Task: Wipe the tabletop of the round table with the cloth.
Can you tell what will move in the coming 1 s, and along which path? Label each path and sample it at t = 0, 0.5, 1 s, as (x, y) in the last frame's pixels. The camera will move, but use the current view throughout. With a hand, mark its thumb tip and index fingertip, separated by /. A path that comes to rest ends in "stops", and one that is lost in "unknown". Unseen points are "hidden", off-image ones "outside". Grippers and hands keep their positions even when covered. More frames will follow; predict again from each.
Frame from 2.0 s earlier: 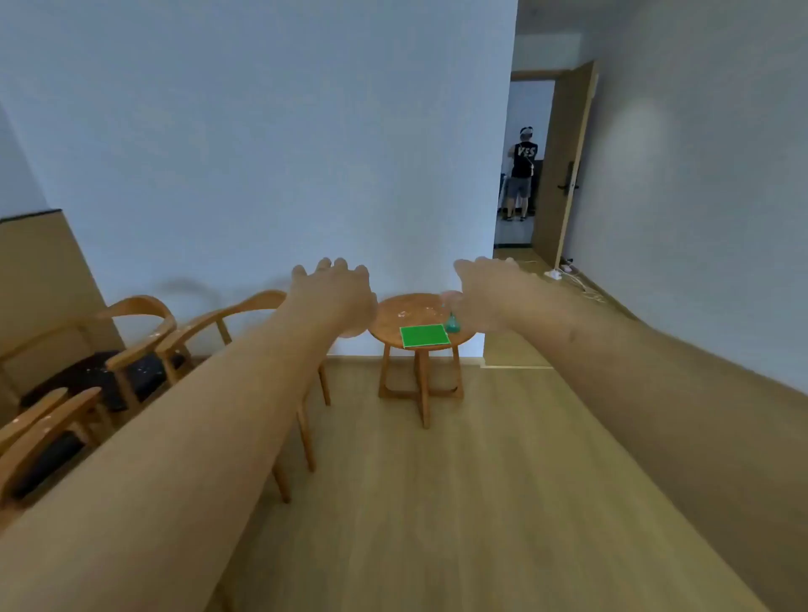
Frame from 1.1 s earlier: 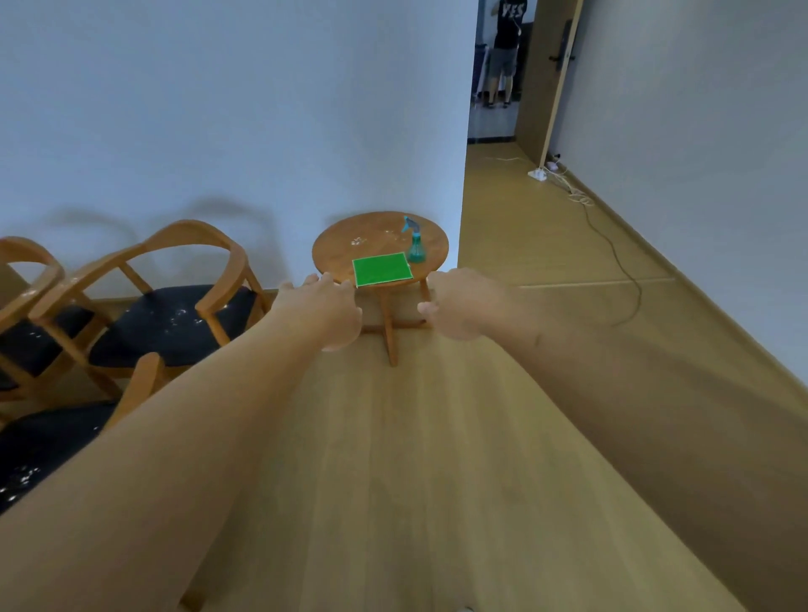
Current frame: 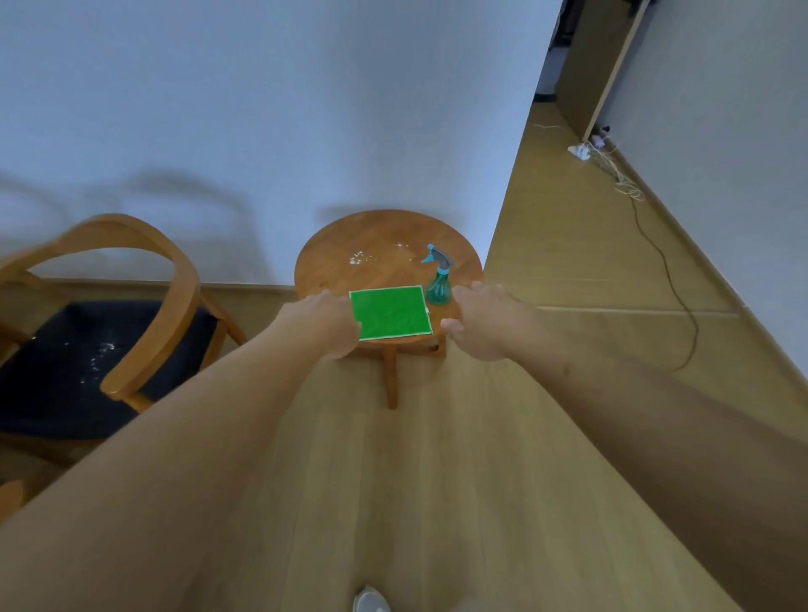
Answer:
left hand: (353, 318)/(345, 307) (363, 272)/(355, 267) (368, 293)/(360, 288)
right hand: (443, 314)/(456, 291) (425, 254)/(432, 250) (411, 275)/(417, 272)

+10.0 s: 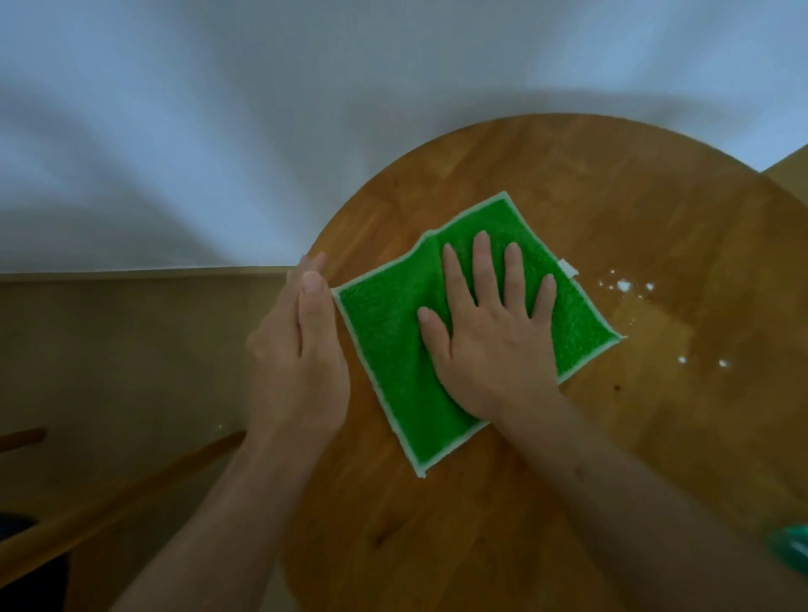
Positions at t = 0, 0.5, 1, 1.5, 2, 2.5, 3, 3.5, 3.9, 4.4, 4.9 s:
green cloth with white trim: (470, 328) (542, 346) (486, 361) (660, 279) (503, 300) (449, 257) (494, 209) (613, 192) (425, 229) (590, 208) (665, 268)
left hand: (308, 276)/(326, 247) (412, 314)/(404, 271) (391, 324)/(382, 285) (419, 322)/(398, 285) (413, 328)/(396, 285) (408, 334)/(388, 285) (409, 333)/(389, 292) (411, 330)/(392, 296) (412, 334)/(397, 292) (415, 329)/(394, 292) (417, 332)/(389, 292)
right hand: (430, 295)/(456, 240) (515, 317)/(545, 258) (440, 337)/(464, 280) (664, 255)/(695, 224) (484, 273)/(505, 227) (402, 267)/(399, 224) (441, 197)/(456, 156) (583, 164)/(617, 139) (375, 245)/(359, 216) (548, 197)/(580, 161) (657, 245)/(694, 223)

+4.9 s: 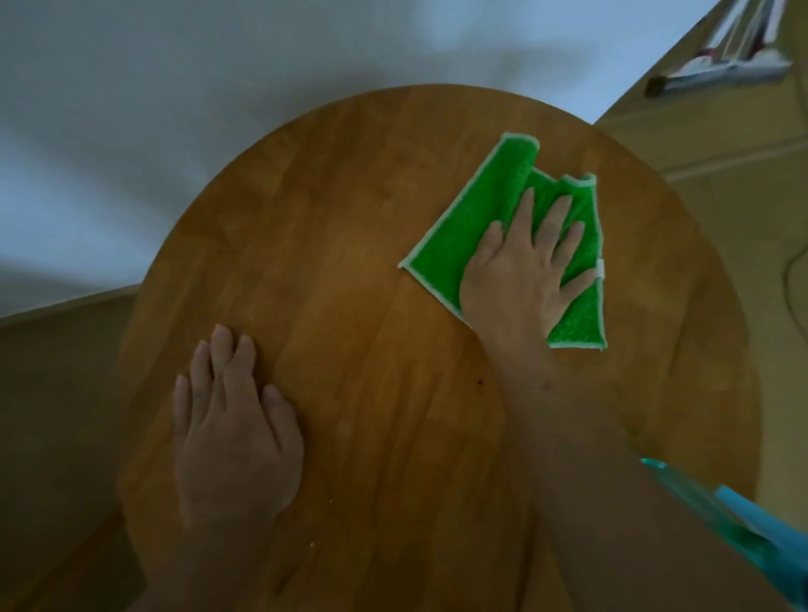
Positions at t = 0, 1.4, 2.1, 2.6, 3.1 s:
green cloth with white trim: (518, 246) (400, 495) (359, 537) (298, 545) (440, 345)
left hand: (273, 381)/(241, 337) (273, 384)/(242, 338) (222, 526)/(231, 466) unknown
right hand: (504, 227)/(538, 194) (344, 517)/(371, 442) (299, 575)/(301, 495) (258, 597)/(252, 512) (399, 342)/(435, 289)

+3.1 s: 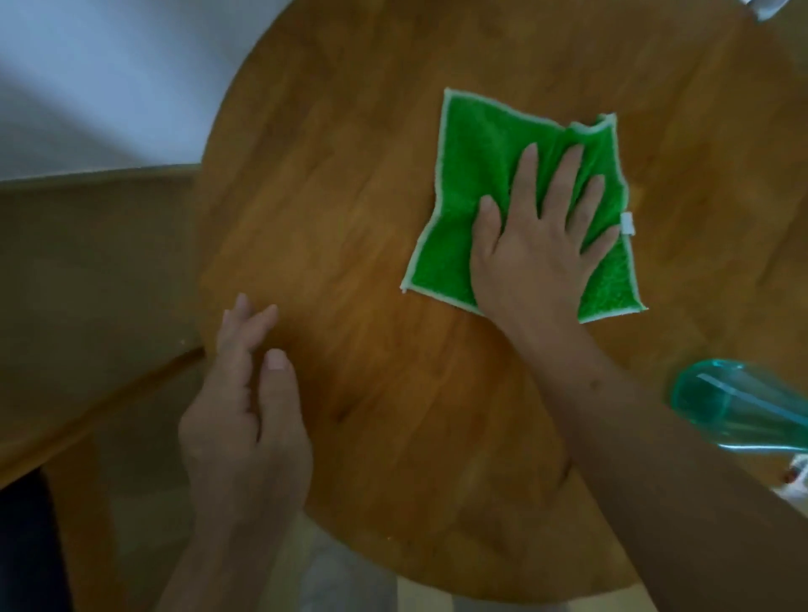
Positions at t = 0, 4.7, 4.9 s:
green cloth with white trim: (528, 212) (536, 45) (507, 94)
teal spray bottle: (755, 409) hidden (464, 193)
right hand: (488, 199)/(531, 152) (495, 30)/outside (467, 96)/(463, 35)

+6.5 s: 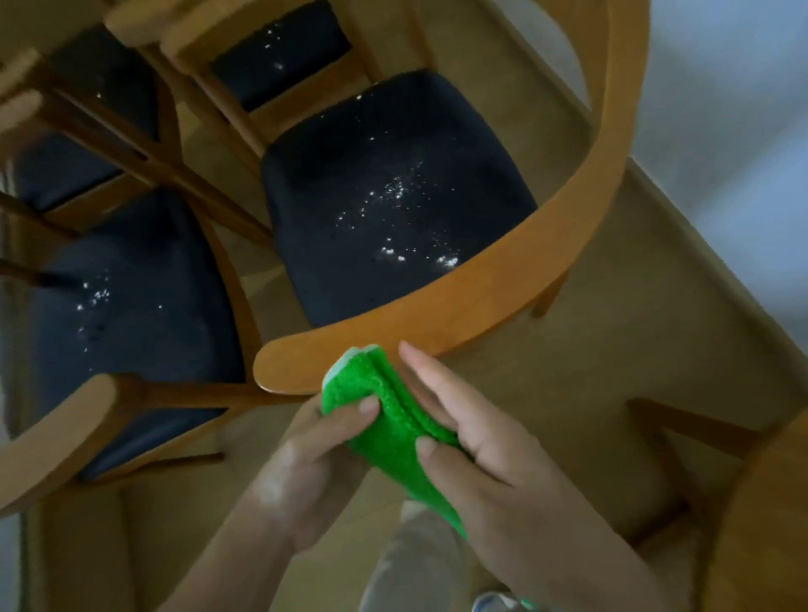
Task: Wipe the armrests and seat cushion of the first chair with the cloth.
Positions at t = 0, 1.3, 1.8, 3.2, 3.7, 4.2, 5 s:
green cloth with white trim: (394, 429) (412, 334) (498, 270) (614, 105) (607, 139) (617, 52) outside
left hand: (390, 407)/(410, 385) (236, 289)/(289, 298) (226, 300)/(279, 301) (527, 160)/(537, 201) (559, 145)/(553, 196) (561, 155)/(556, 216) (550, 162)/(560, 217)
right hand: (420, 434)/(395, 337) (357, 288)/(377, 321) (465, 217)/(492, 250) (603, 81)/(662, 24) (594, 110)/(604, 122) (609, 8)/(615, 40) outside

